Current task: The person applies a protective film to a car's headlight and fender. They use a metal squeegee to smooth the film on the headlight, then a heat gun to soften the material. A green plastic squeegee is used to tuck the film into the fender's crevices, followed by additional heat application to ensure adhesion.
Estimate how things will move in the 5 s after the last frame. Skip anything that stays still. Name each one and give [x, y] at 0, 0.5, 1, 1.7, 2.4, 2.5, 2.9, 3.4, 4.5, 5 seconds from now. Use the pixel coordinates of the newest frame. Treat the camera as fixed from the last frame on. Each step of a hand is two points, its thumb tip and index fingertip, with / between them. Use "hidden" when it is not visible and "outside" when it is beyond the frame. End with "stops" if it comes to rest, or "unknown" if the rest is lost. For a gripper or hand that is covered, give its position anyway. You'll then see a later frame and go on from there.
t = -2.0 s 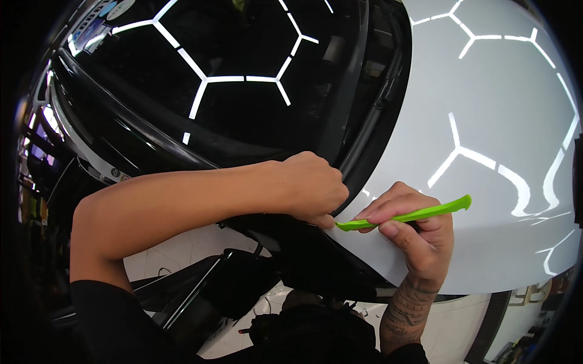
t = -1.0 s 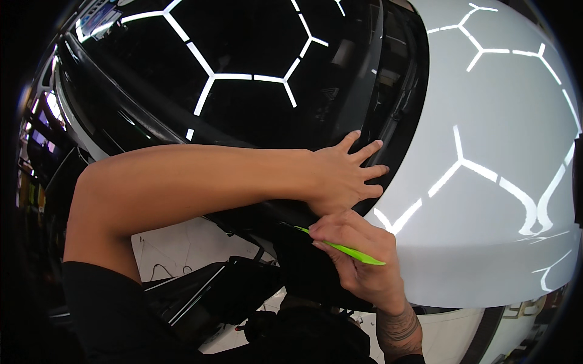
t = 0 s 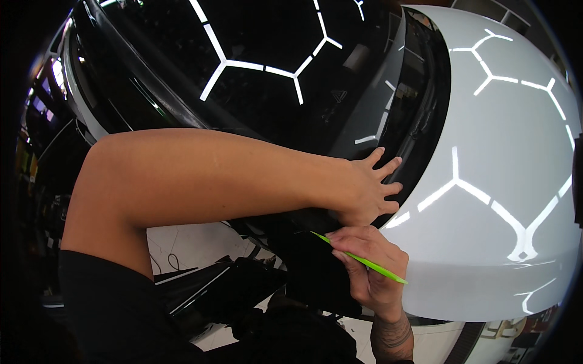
green plastic tucking squeegee: [361, 260] [347, 266] [343, 263] [420, 279] [436, 311] [438, 314] [423, 310] [409, 299] [375, 270] [390, 300]
left hand: [361, 225]/[387, 205] [364, 235]/[389, 206] [363, 240]/[391, 204] [358, 246]/[387, 203] [351, 243]/[377, 197] [376, 227]/[387, 186] [312, 223]/[329, 221] [316, 223]/[329, 238] [322, 221]/[335, 237] [319, 215]/[333, 235]
right hand: [331, 253]/[335, 242] [325, 250]/[318, 239] [327, 253]/[318, 239] [386, 270]/[387, 260] [414, 301]/[418, 293] [424, 307]/[420, 298] [411, 306]/[400, 298] [390, 300]/[383, 301] [368, 276]/[357, 256] [385, 294]/[372, 277]

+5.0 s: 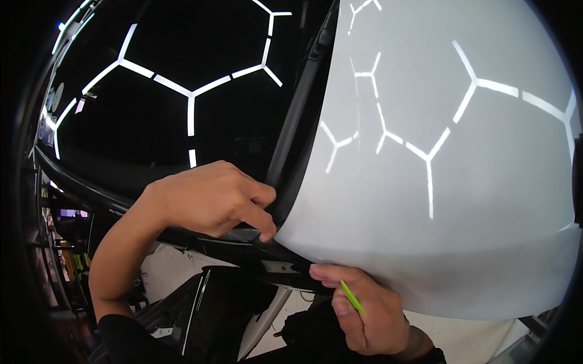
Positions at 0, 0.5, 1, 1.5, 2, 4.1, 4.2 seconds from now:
green plastic tucking squeegee: [353, 301] [346, 281] [337, 270] [298, 307] outside hidden hidden
left hand: [240, 216]/[265, 232] [233, 255]/[237, 244] [238, 244]/[244, 239] [241, 309]/[245, 296] outside [236, 256]/[247, 249] [247, 238]/[263, 231]
right hand: [340, 295]/[325, 272] [328, 299]/[319, 282] [331, 294]/[313, 287] [297, 321]/[306, 321] outside unknown

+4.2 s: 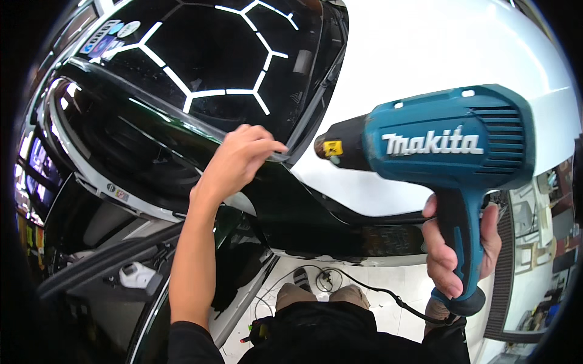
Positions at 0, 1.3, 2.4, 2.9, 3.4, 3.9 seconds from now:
teal Makita heat gun: [446, 157] [394, 158] [427, 135] [426, 122] [432, 109] [451, 127]
left hand: [266, 155]/[279, 150] [275, 127]/[292, 139] [263, 185]/[272, 172] [252, 185]/[262, 171] [261, 178]/[263, 160] [260, 169]/[266, 159]
right hand: [491, 194]/[421, 205] [448, 176]/[380, 197] [482, 180]/[431, 164] [487, 173]/[440, 149] [484, 162]/[442, 145] [492, 212]/[454, 171]

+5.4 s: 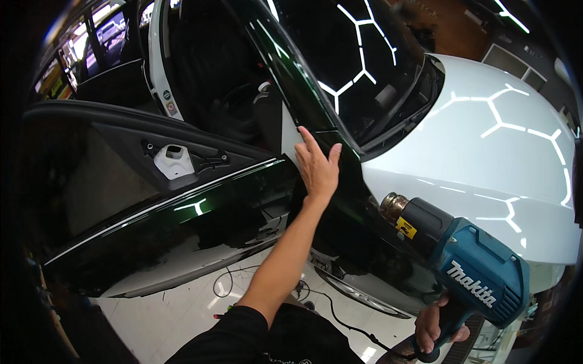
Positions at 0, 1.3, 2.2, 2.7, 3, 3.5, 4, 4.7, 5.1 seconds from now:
teal Makita heat gun: [463, 264] [368, 318] [378, 291] [360, 313] [327, 304] hidden hidden hidden hidden
left hand: [339, 147]/[298, 128] [252, 262]/[248, 250] [262, 259]/[269, 251] [316, 116]/[316, 107] [314, 234]/[315, 225] [334, 320]/[338, 306] [216, 314]/[221, 305] [245, 327]/[241, 329] [243, 335]/[240, 337]
right hand: [457, 333]/[446, 295] [370, 340]/[358, 335] [391, 335]/[362, 313] [361, 337]/[357, 330] [330, 317]/[331, 311] [304, 319]/[307, 316] [300, 316]/[303, 313] [324, 305]/[327, 301] [321, 303]/[319, 301]

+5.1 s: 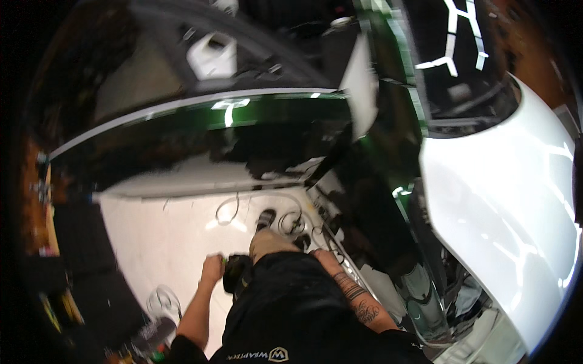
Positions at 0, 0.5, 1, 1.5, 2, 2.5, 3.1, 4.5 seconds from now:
green plastic tucking squeegee: hidden [201, 249] [219, 217] [200, 226] [339, 117] [418, 85] [418, 79] [420, 85]
left hand: [224, 261]/[220, 262] [194, 252]/[194, 253] [217, 231]/[216, 219] [199, 224]/[205, 225] [359, 125]/[354, 137] [397, 65]/[398, 55] [404, 64]/[397, 50] [396, 74]/[401, 71]
right hand: [311, 259]/[310, 257] [296, 242]/[297, 236] [287, 224]/[289, 219] [289, 211]/[290, 205] [358, 145]/[369, 112] [406, 81]/[405, 89] [399, 78]/[403, 87] [415, 78]/[412, 91]

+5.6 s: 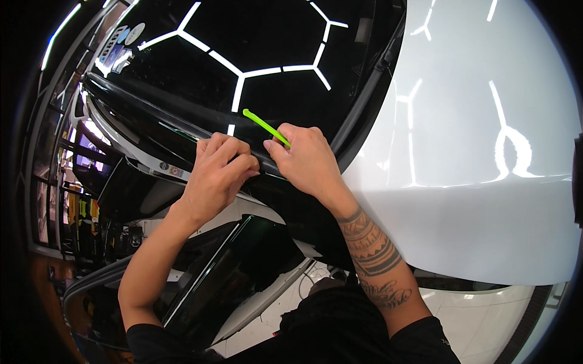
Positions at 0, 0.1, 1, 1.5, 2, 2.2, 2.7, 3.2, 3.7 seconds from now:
green plastic tucking squeegee: [278, 136] [279, 136] [270, 137] [271, 136] [270, 135] [270, 136] [272, 134] [275, 134] [291, 111]
left hand: [248, 174]/[252, 166] [250, 174]/[253, 166] [251, 180]/[250, 173] [255, 172]/[254, 168] [245, 182]/[251, 176] [246, 181]/[250, 176] [242, 171]/[243, 165] [235, 169]/[238, 163] [222, 140]/[223, 122]
right hand: [267, 141]/[284, 151] [268, 142]/[286, 152] [266, 148]/[277, 150] [265, 143]/[280, 150] [266, 143]/[280, 150] [264, 144]/[279, 152] [265, 141]/[282, 150] [266, 140]/[282, 150] [289, 121]/[285, 107]

